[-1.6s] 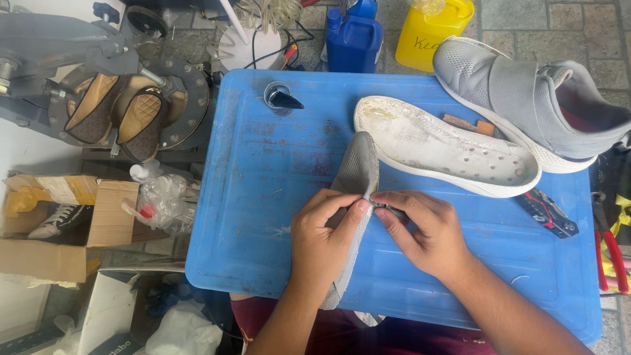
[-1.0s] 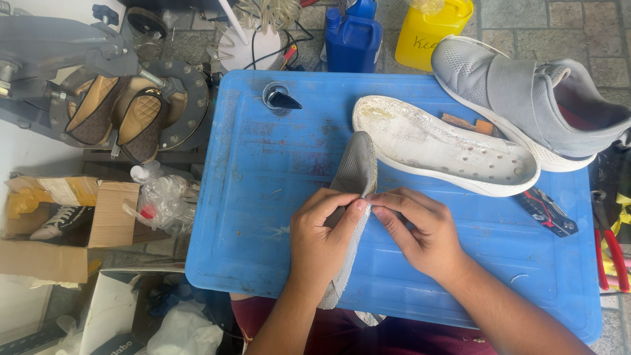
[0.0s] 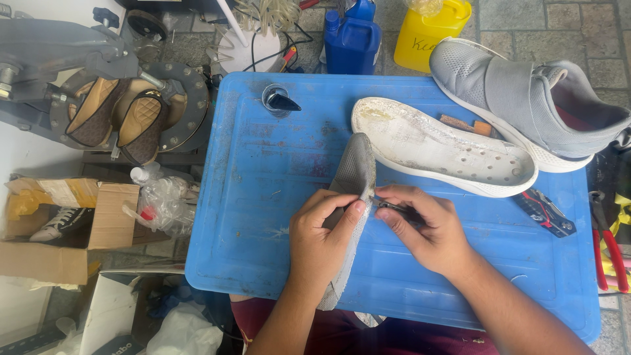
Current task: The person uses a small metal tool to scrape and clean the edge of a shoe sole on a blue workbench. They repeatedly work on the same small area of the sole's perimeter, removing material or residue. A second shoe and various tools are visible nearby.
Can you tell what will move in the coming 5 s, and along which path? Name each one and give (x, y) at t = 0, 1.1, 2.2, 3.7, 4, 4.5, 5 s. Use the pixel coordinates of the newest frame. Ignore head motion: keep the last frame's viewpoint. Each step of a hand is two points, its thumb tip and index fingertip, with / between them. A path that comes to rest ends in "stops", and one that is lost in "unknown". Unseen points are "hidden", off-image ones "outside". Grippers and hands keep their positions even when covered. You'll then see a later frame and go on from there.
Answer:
gray fabric shoe upper without sole: (350, 214) (339, 236) (352, 228) (354, 232) stops
left hand: (363, 204)/(358, 197) (344, 204)/(346, 207) (379, 219)/(365, 194) (373, 214)/(361, 199) stops
right hand: (384, 217)/(381, 194) (393, 207)/(391, 189) (394, 206)/(394, 190) (390, 202)/(394, 189) (386, 212)/(388, 198) stops

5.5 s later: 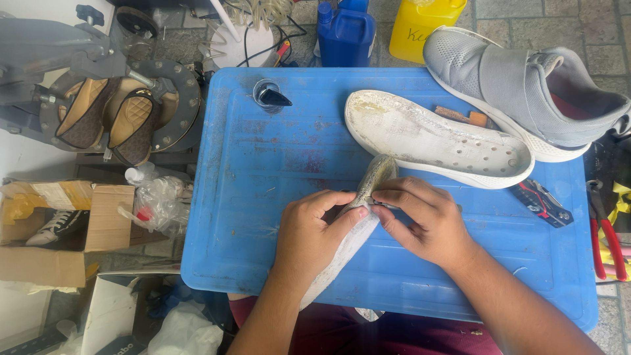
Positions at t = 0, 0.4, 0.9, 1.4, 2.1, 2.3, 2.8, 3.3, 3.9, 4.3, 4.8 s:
gray fabric shoe upper without sole: (346, 230) (346, 230) (344, 230) (345, 230) (345, 230) (345, 230) (345, 231) (344, 231) (344, 233) (326, 233) (312, 232)
slim metal utility knife with red end: (394, 207) (394, 207) (401, 208) (398, 211) (395, 207) (395, 207) (406, 203) (408, 201) (413, 193) (414, 203) (412, 202)
left hand: (365, 211)/(355, 196) (366, 212)/(355, 195) (365, 211)/(356, 195) (365, 211)/(356, 195) (366, 213)/(357, 197) (366, 213)/(356, 196) (367, 213)/(355, 197) (364, 210)/(355, 195) (358, 207)/(358, 187) (336, 211)/(346, 175) (373, 204)/(362, 191)
right hand: (375, 211)/(378, 198) (374, 211)/(376, 199) (373, 211)/(365, 195) (374, 208)/(365, 193) (375, 212)/(370, 194) (375, 212)/(369, 196) (381, 201)/(376, 186) (383, 198)/(383, 184) (389, 187)/(390, 177) (390, 199)/(390, 187) (387, 205)/(386, 190)

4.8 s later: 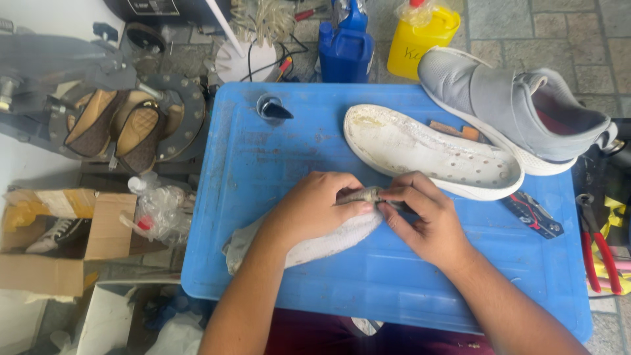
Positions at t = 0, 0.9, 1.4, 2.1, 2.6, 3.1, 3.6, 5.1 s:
slim metal utility knife with red end: (406, 207) (406, 202) (411, 201) (409, 201) (409, 199) (413, 197) (417, 198) (409, 200)
left hand: (369, 209)/(358, 196) (363, 190)/(363, 191) stops

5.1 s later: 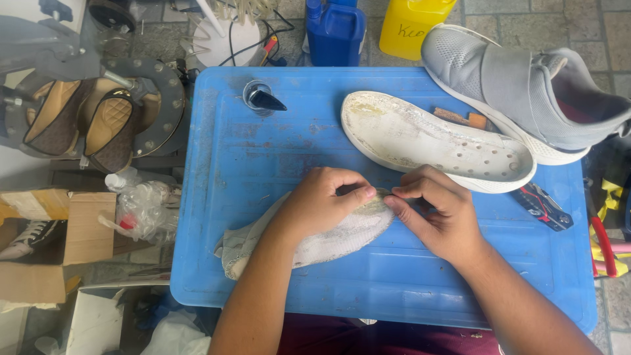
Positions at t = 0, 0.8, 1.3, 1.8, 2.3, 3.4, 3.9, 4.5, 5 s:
slim metal utility knife with red end: (420, 202) (418, 203) (417, 209) (414, 210) (419, 208) (422, 207) (428, 209) (442, 203) (437, 206)
left hand: (373, 195)/(368, 193) (370, 187)/(359, 196) (373, 187)/(364, 193) (369, 187)/(365, 192) (372, 190)/(369, 196) (377, 198)/(375, 205) (376, 197)/(375, 202) (376, 197)/(373, 204) (376, 197)/(371, 207)
right hand: (390, 204)/(398, 198) (393, 205)/(393, 196) (391, 208)/(391, 198) (388, 208)/(388, 200) (388, 212)/(393, 203) (393, 220)/(399, 210) (404, 222)/(401, 209) (400, 226)/(393, 214) (398, 224)/(389, 213)

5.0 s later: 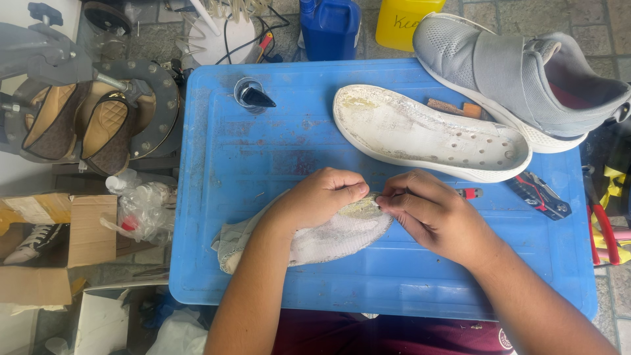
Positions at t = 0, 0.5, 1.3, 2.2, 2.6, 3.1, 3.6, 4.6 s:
left hand: (369, 190)/(364, 200) (368, 189)/(363, 197) (368, 189)/(365, 199) (363, 184)/(361, 196) (362, 182)/(362, 195) stops
right hand: (390, 216)/(380, 205) (389, 217)/(383, 203) (391, 215)/(386, 206) (384, 210)/(382, 201) (380, 206)/(381, 198) (383, 212)/(377, 201) (382, 209)/(378, 198) (381, 203)/(380, 194)

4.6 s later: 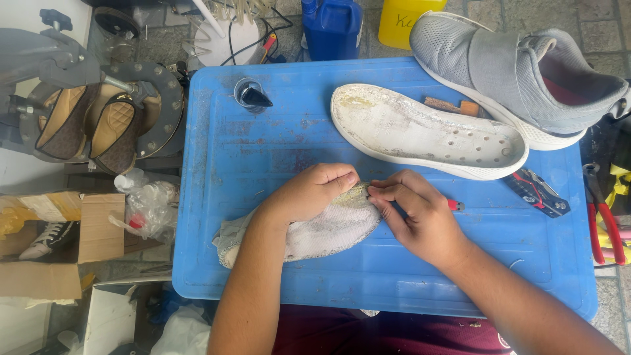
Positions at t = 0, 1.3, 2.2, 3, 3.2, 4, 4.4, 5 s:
right hand: (374, 203)/(373, 193) (378, 210)/(373, 198) (376, 206)/(373, 197) (374, 206)/(371, 197) (372, 202)/(373, 194) (372, 206)/(364, 185) stops

